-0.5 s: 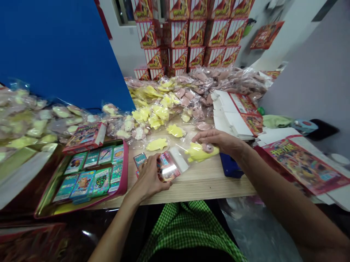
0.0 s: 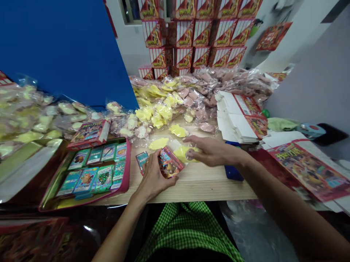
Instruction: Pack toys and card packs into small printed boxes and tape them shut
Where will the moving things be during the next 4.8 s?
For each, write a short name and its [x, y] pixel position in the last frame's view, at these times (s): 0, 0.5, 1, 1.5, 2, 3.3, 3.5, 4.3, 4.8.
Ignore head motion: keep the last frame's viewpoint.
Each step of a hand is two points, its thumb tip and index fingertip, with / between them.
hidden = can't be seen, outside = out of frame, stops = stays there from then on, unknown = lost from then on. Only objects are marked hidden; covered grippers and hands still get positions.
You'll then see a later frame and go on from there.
small red printed box: [170, 163] [177, 169] [188, 175] [185, 178] [185, 178] [194, 171] [194, 160] [178, 158] [177, 157]
yellow toy in clear bag: [184, 153] [187, 162] hidden hidden hidden hidden hidden hidden hidden
teal card pack: [143, 161] [143, 161] [143, 161] [141, 160] [144, 161] [144, 169] stops
left hand: [174, 176]/[164, 150] [182, 185]/[171, 153] [192, 174]/[175, 149] [102, 193]/[111, 175] [90, 189]/[104, 183] [203, 177]/[188, 151] [199, 169]/[183, 143] [163, 154]/[163, 147] [173, 161]/[167, 154]
right hand: [187, 153]/[182, 143] [189, 156]/[183, 149] [196, 145]/[193, 148] [146, 167]/[139, 162] [144, 170]/[141, 170] [213, 139]/[206, 131] [208, 141]/[203, 140] [190, 160]/[182, 156] [193, 161]/[186, 155]

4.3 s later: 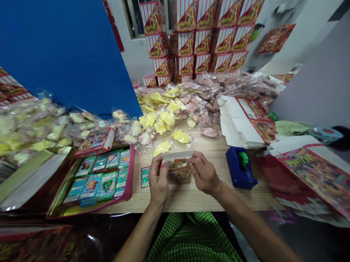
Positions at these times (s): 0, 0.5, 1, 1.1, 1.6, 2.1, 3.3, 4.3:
small red printed box: [179, 167] [178, 167] [179, 167] [179, 168] [189, 166] [199, 166] [200, 167] [197, 166]
left hand: [165, 162]/[165, 155] [175, 170]/[169, 162] [173, 167]/[168, 156] [174, 169]/[176, 165] [180, 173]/[188, 167] [191, 170]/[195, 167] [194, 174]/[199, 168] [192, 172]/[196, 166]
right hand: [193, 168]/[184, 164] [195, 169]/[188, 164] [193, 166]/[188, 167] [194, 167]/[190, 169] [208, 167]/[199, 163] [248, 174]/[244, 176] [197, 170]/[200, 150] [196, 169]/[198, 151]

